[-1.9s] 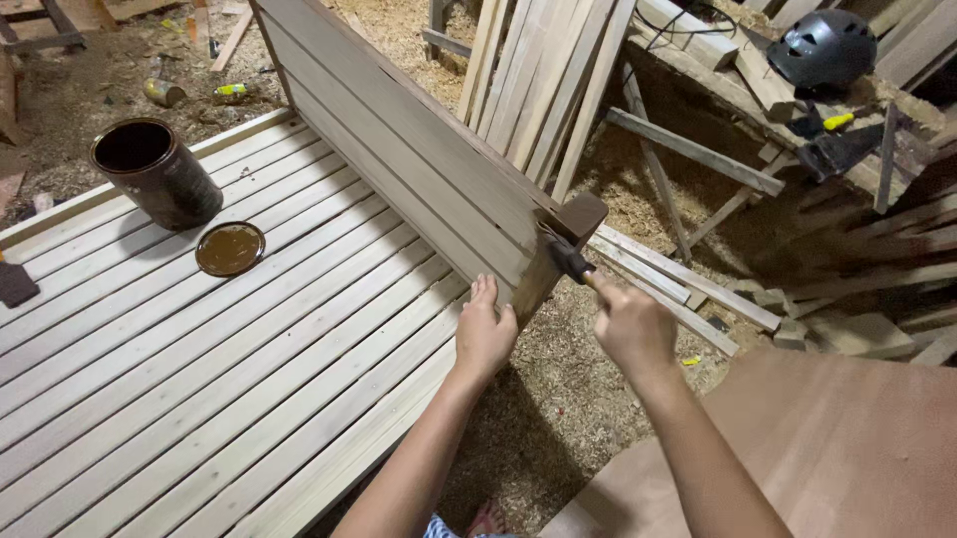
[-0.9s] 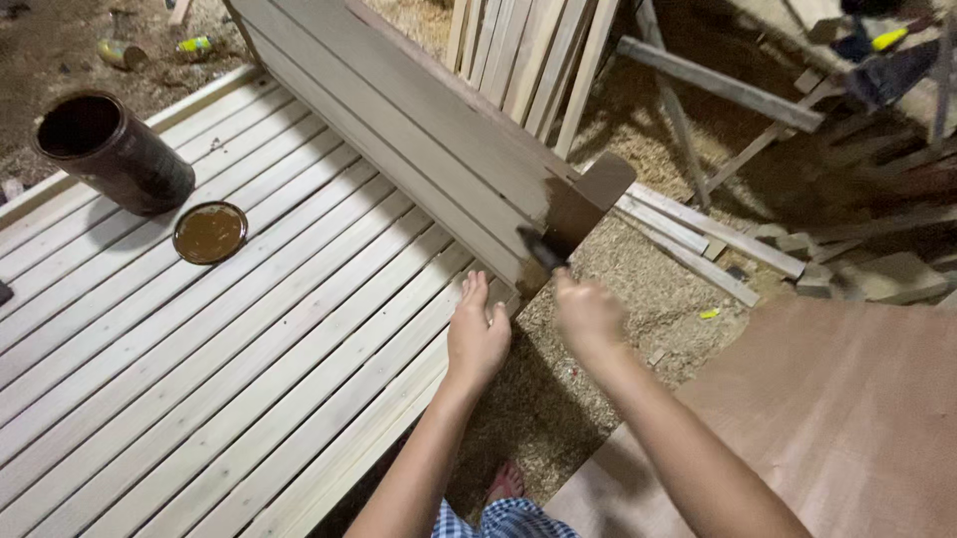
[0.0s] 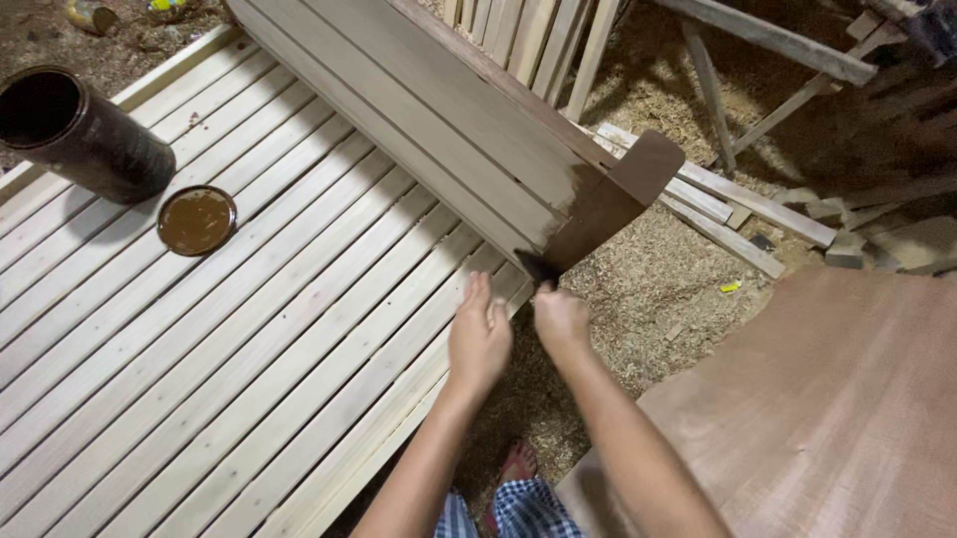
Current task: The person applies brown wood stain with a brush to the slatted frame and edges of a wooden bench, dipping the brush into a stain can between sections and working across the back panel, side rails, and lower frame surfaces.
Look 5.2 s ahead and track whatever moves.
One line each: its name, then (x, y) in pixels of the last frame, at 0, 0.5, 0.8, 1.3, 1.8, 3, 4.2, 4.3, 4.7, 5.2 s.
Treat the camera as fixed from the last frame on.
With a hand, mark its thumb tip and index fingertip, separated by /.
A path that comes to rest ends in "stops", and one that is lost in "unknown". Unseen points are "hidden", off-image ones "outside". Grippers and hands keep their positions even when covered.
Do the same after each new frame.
cloth-wrapped stain brush with yellow handle: (540, 273) (580, 296) (534, 322) (532, 306) (549, 275) (545, 310) (678, 272) (618, 303) (539, 292) (540, 269)
left hand: (498, 300)/(484, 273) (495, 293)/(478, 270) (485, 311)/(471, 285) (480, 315)/(463, 290) (494, 308)/(478, 279) (448, 327)/(431, 305) (517, 241)/(497, 212) (501, 239)/(481, 213) (466, 295)/(445, 268) (482, 307)/(462, 280)
right hand: (549, 294)/(556, 291) (594, 332)/(600, 322) (545, 334)/(536, 338) (546, 336)/(534, 331) (570, 291)/(554, 292) (556, 320)/(545, 308) (722, 332)/(695, 328) (655, 350)/(644, 336) (546, 303)/(549, 300) (558, 286)/(562, 286)

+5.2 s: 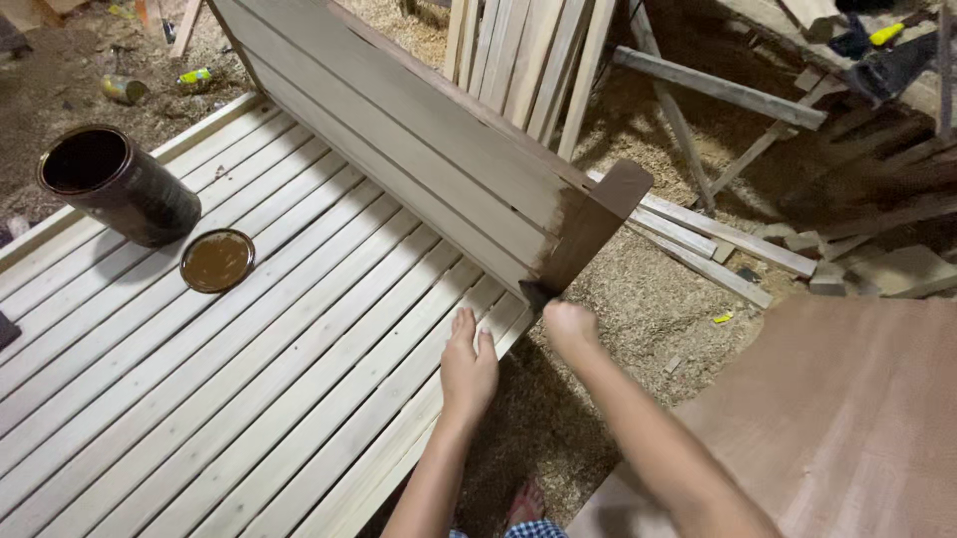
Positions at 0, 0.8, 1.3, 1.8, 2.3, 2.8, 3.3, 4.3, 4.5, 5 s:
cloth-wrapped stain brush with yellow handle: (537, 297) (656, 196) (642, 203) (632, 300) (648, 229) (615, 251) (668, 133) (229, 244) (246, 271) (234, 260)
left hand: (485, 330)/(465, 307) (513, 254)/(493, 228) (532, 247)/(512, 221) (536, 264)/(513, 238) (534, 246)/(511, 216) (478, 250)/(453, 224) (443, 227)/(422, 202) (139, 317)/(125, 316) (153, 348)/(136, 350) (181, 321)/(168, 324)
right hand: (555, 313)/(559, 313) (710, 209)/(701, 198) (687, 239)/(682, 227) (659, 325)/(654, 327) (678, 243)/(669, 243) (652, 282)/(645, 271) (691, 178)/(704, 149) (250, 247)/(258, 243) (275, 279)/(268, 271) (257, 264)/(259, 259)

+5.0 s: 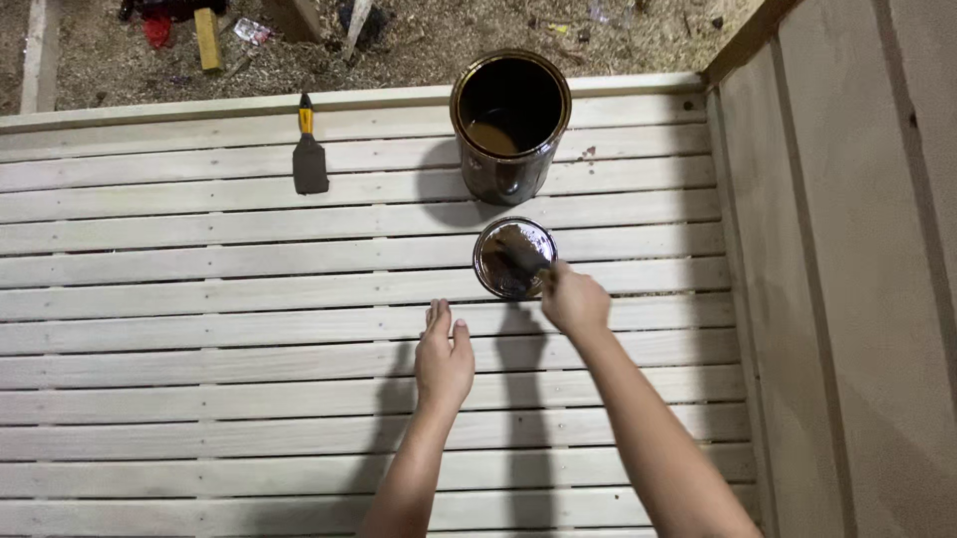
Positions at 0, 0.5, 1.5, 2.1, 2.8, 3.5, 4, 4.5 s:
cloth-wrapped stain brush with yellow handle: (532, 263) (553, 217) (552, 128) (572, 144) (514, 273) (549, 277) (651, 524) outside
left hand: (460, 322)/(444, 300) (463, 285)/(445, 259) (458, 247)/(444, 218) (466, 256)/(445, 226) (450, 309)/(427, 277) (465, 361)/(443, 324) (542, 499)/(542, 444) outside
right hand: (550, 288)/(554, 281) (580, 238)/(586, 225) (572, 164)/(577, 161) (595, 185)/(586, 182) (517, 291)/(521, 279) (566, 290)/(552, 291) outside outside

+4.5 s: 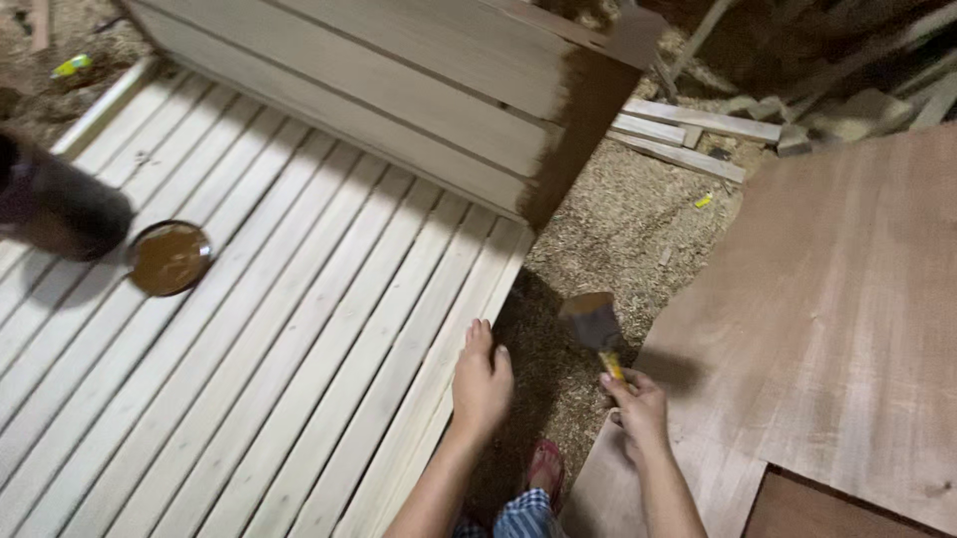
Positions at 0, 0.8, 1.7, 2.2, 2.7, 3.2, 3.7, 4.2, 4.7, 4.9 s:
cloth-wrapped stain brush with yellow handle: (603, 342) (516, 306) (534, 255) (518, 256) (549, 258) (555, 246) (561, 229) (557, 229) (559, 229) (543, 253)
left hand: (500, 349)/(481, 320) (507, 334)/(495, 313) (489, 310)/(485, 313) (491, 310)/(478, 295) (502, 309)/(490, 289) (505, 305)/(494, 283) (522, 287)/(513, 269) (511, 294)/(499, 273) stops
right hand: (604, 379)/(612, 371) (523, 310)/(532, 326) (540, 264)/(541, 259) (525, 257)/(525, 248) (559, 269)/(558, 264) (568, 253)/(563, 245) (569, 257)/(568, 238) (563, 263)/(565, 247) (562, 262)/(562, 247) (550, 274)/(553, 260)

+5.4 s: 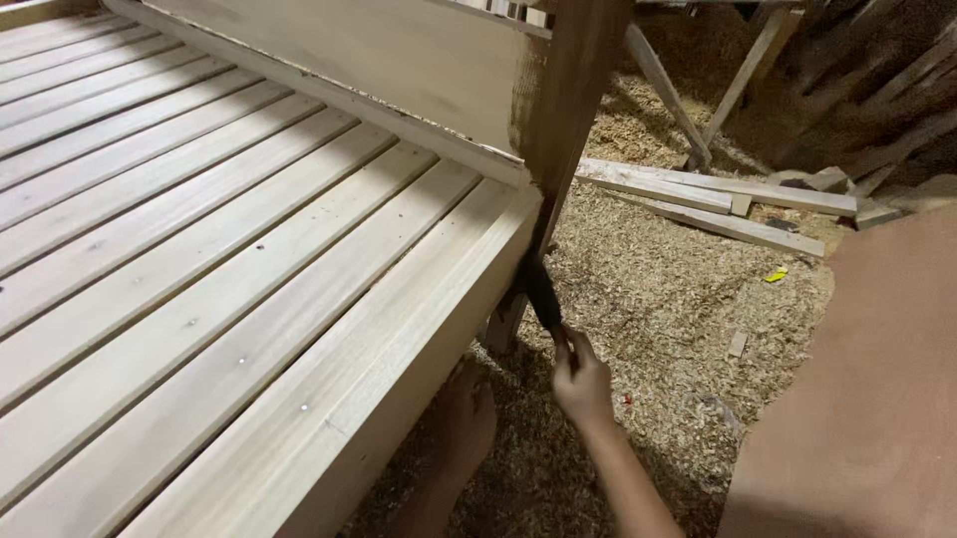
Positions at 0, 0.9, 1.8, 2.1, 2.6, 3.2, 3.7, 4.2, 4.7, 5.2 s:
cloth-wrapped stain brush with yellow handle: (549, 309) (517, 325) (511, 328) (525, 307) (518, 326) (500, 342) (507, 342) (520, 334) (515, 322) (501, 339)
left hand: (488, 380)/(477, 352) (456, 404)/(452, 417) (465, 385)/(452, 360) (446, 403)/(441, 407) (447, 420)/(435, 410) (447, 416)/(426, 395) (469, 415)/(453, 390) (481, 427)/(468, 393) (496, 411)/(482, 368) (474, 435)/(467, 397)
right hand: (558, 351)/(555, 333) (541, 343)/(526, 327) (523, 348)/(521, 323) (548, 331)/(539, 315) (533, 355)/(529, 341) (510, 360)/(515, 355) (519, 361)/(526, 362) (540, 356)/(540, 355) (538, 334)/(532, 331) (515, 343)/(521, 348)

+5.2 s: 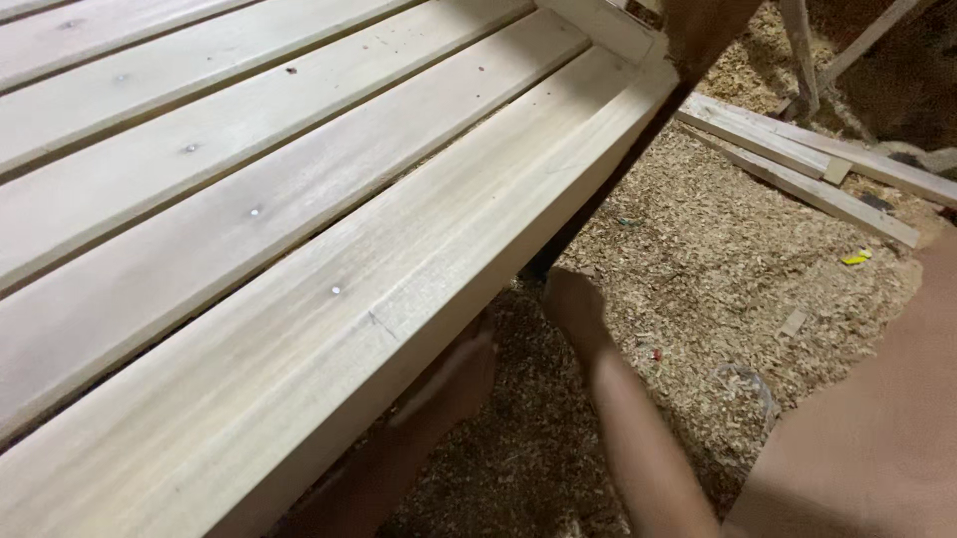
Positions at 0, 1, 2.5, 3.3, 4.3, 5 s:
cloth-wrapped stain brush with yellow handle: (537, 272) (549, 269) (577, 248) (707, 161) hidden outside
left hand: (496, 368)/(495, 327) (550, 221)/(604, 159) (554, 163)/(578, 71) (499, 76)/outside unknown
right hand: (552, 279)/(556, 286) (554, 290)/(559, 293) (597, 267)/(585, 249) (772, 225)/(736, 216) unknown

